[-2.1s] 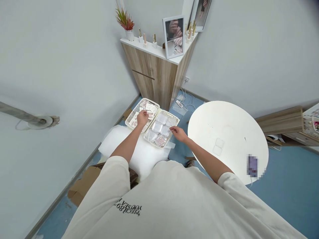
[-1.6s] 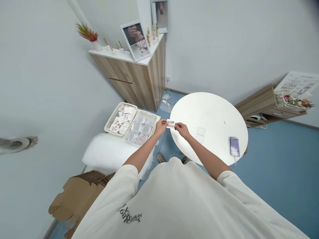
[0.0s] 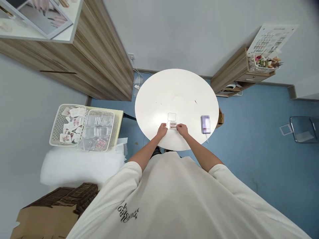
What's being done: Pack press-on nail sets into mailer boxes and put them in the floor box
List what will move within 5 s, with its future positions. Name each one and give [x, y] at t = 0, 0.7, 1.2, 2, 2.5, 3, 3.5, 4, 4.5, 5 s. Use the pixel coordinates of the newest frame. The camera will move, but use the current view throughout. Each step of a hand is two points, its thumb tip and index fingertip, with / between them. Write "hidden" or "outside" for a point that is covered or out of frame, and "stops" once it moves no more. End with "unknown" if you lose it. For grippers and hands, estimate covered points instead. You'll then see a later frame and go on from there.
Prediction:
press-on nail card: [172, 125] [159, 118] stops
clear hinged plastic case: [172, 121] [172, 121] [170, 122] [170, 122] [159, 118] stops
left hand: [168, 129]/[167, 125] [166, 124]/[165, 119] [168, 120]/[166, 115] [164, 127]/[167, 122] [163, 135]/[168, 130] [163, 136]/[168, 130] [157, 133]/[161, 129] [152, 132]/[157, 126] [151, 140]/[154, 133] [150, 157]/[149, 148]
right hand: [177, 127]/[176, 128] [177, 123]/[176, 121] [175, 118]/[176, 115] [174, 125]/[174, 122] [175, 134]/[173, 126] [174, 135]/[173, 127] [168, 133]/[166, 124] [162, 132]/[162, 122] [166, 140]/[166, 131] [167, 152]/[166, 145]

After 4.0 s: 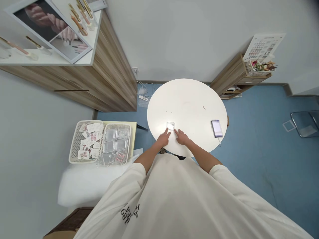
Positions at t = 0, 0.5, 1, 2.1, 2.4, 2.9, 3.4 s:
white foam wrap sheet: [94, 183] [94, 183] [94, 183] [94, 183] [99, 184] [86, 203] [83, 211]
left hand: [167, 140]/[170, 133] [167, 148]/[169, 141] [169, 165]/[166, 156] [117, 195]/[114, 185] [114, 192]/[109, 182] [112, 197]/[107, 187] [133, 205]/[134, 195]
right hand: [177, 139]/[175, 129] [181, 147]/[181, 138] [186, 159]/[183, 152] [135, 192]/[133, 186] [129, 193]/[128, 187] [118, 193]/[117, 187] [126, 188]/[122, 180]

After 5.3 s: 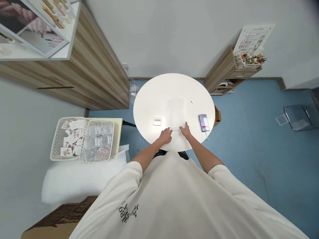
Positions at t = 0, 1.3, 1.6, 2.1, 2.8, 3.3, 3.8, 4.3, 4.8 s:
press-on nail card: [158, 121] hidden [170, 119] hidden hidden hidden hidden hidden hidden
clear hinged plastic case: [158, 121] [159, 121] [169, 118] [175, 117] [175, 116] [175, 116] [176, 116] hidden hidden
left hand: [170, 138]/[173, 131] [156, 125]/[160, 120] [168, 123]/[169, 117] [174, 122]/[175, 117] [171, 127]/[173, 124] [171, 122]/[175, 119] [172, 123]/[175, 118] [172, 124]/[175, 121] [172, 132]/[173, 128]

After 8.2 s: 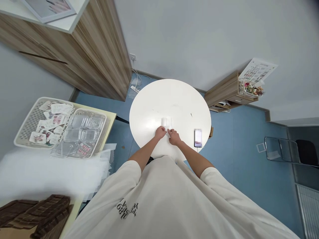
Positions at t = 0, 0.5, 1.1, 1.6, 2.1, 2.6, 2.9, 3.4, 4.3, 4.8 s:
white foam wrap sheet: [166, 125] [168, 125] [168, 125] [168, 130] [166, 130] [165, 127] [164, 128] [152, 128] stops
left hand: [166, 132]/[165, 131] [167, 134]/[169, 133] [165, 136]/[168, 129] [167, 139]/[167, 133] [165, 136]/[164, 130] [164, 140]/[166, 131] [161, 140]/[164, 131] [148, 140]/[151, 131] [148, 149]/[151, 138] [144, 167]/[144, 156]
right hand: [171, 139]/[167, 130] [172, 138]/[168, 129] [172, 139]/[169, 131] [173, 140]/[169, 136] [171, 133]/[168, 130] [169, 129]/[168, 126] [168, 133]/[167, 129] [156, 134]/[154, 129] [163, 146]/[161, 141] [159, 160]/[157, 156]

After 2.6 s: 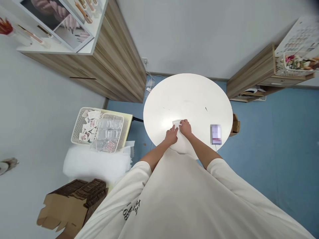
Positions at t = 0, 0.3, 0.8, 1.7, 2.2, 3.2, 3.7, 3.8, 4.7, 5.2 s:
white foam wrap sheet: [177, 124] [176, 125] [164, 126] stops
brown cardboard mailer blank: [62, 214] [62, 214] [62, 214] [62, 214] [62, 214] [62, 214] outside outside outside outside
left hand: [176, 137]/[178, 128] [173, 137]/[175, 128] [160, 138]/[163, 128] [160, 146]/[163, 136] [158, 162]/[158, 152] [76, 212]/[75, 207] [84, 222]/[79, 216] [82, 223]/[79, 218] outside/[52, 237] [58, 227]/[55, 215]
right hand: [181, 126]/[180, 123] [180, 129]/[179, 126] [168, 131]/[166, 126] [175, 143]/[173, 138] [172, 157]/[169, 152] [81, 201]/[76, 203] [87, 217]/[83, 210] [84, 217]/[82, 210] [59, 229]/[48, 232] [68, 207]/[53, 202]

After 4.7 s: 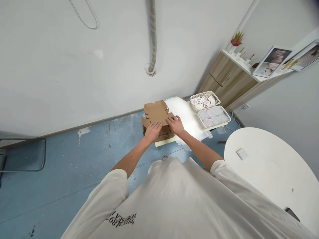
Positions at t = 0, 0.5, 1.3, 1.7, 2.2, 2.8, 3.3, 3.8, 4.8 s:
brown cardboard mailer blank: [157, 114] [186, 109] [271, 158] [278, 176] [273, 174] [264, 175] stops
left hand: [158, 130]/[164, 123] [183, 125]/[192, 119] [263, 168]/[273, 172] [264, 176]/[272, 180] [255, 175]/[261, 177] [247, 176]/[252, 177] [256, 178]/[256, 177] [255, 177]/[261, 177] [254, 175]/[257, 176]
right hand: [170, 124]/[165, 119] [195, 123]/[197, 114] [281, 183]/[282, 174] [284, 201]/[283, 189] [273, 197]/[272, 187] [257, 190]/[264, 186] [266, 190]/[266, 188] [281, 182]/[277, 179] [261, 183]/[270, 178]

